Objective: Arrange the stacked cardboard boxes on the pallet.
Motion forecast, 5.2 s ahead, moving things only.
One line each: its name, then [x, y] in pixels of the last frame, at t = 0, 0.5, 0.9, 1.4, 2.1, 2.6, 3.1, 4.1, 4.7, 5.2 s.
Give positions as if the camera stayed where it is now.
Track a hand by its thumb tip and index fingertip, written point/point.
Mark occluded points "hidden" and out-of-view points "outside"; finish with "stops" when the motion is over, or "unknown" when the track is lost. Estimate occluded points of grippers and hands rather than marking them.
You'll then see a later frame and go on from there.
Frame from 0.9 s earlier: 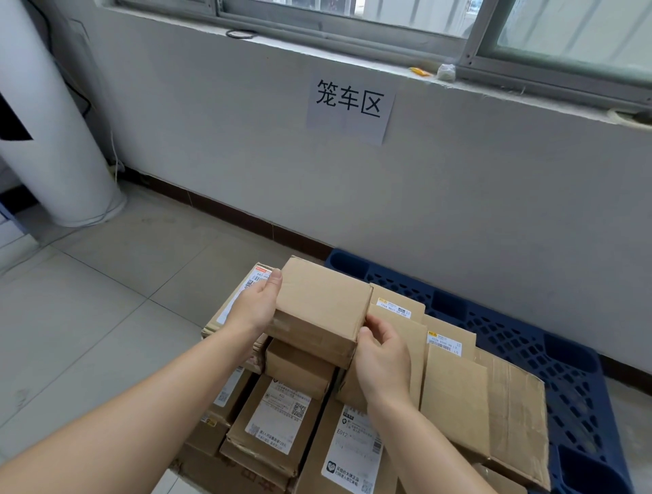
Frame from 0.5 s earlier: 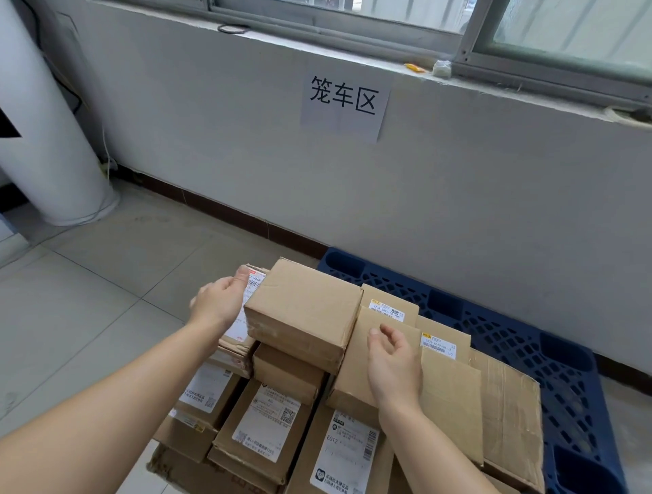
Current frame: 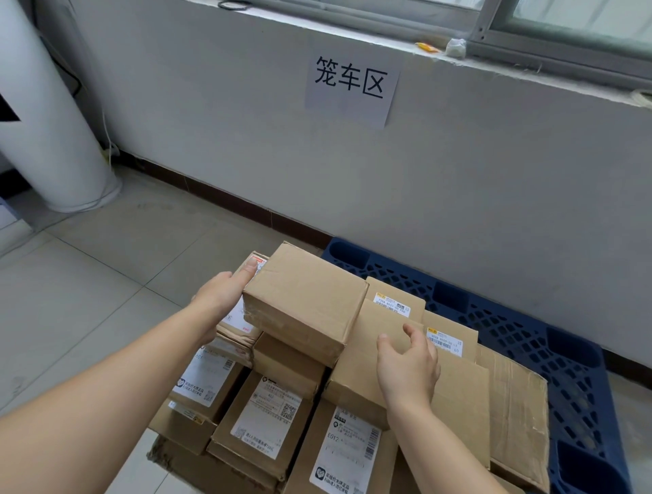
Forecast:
left hand: [247, 261]/[241, 285] [252, 265]/[243, 284] [229, 269]/[227, 288] [187, 337]/[179, 342] [201, 387]/[192, 363] [204, 392]/[194, 362] [203, 384]/[174, 366] [253, 399]/[237, 379] [352, 424]/[371, 372] [366, 429]/[377, 378]
right hand: [387, 333]/[406, 320] [383, 338]/[403, 323] [380, 338]/[400, 322] [355, 376]/[370, 351] [259, 443]/[263, 417] [260, 439]/[265, 413] [352, 448]/[353, 431] [439, 444]/[439, 422] [474, 456]/[491, 422] [479, 460]/[498, 420]

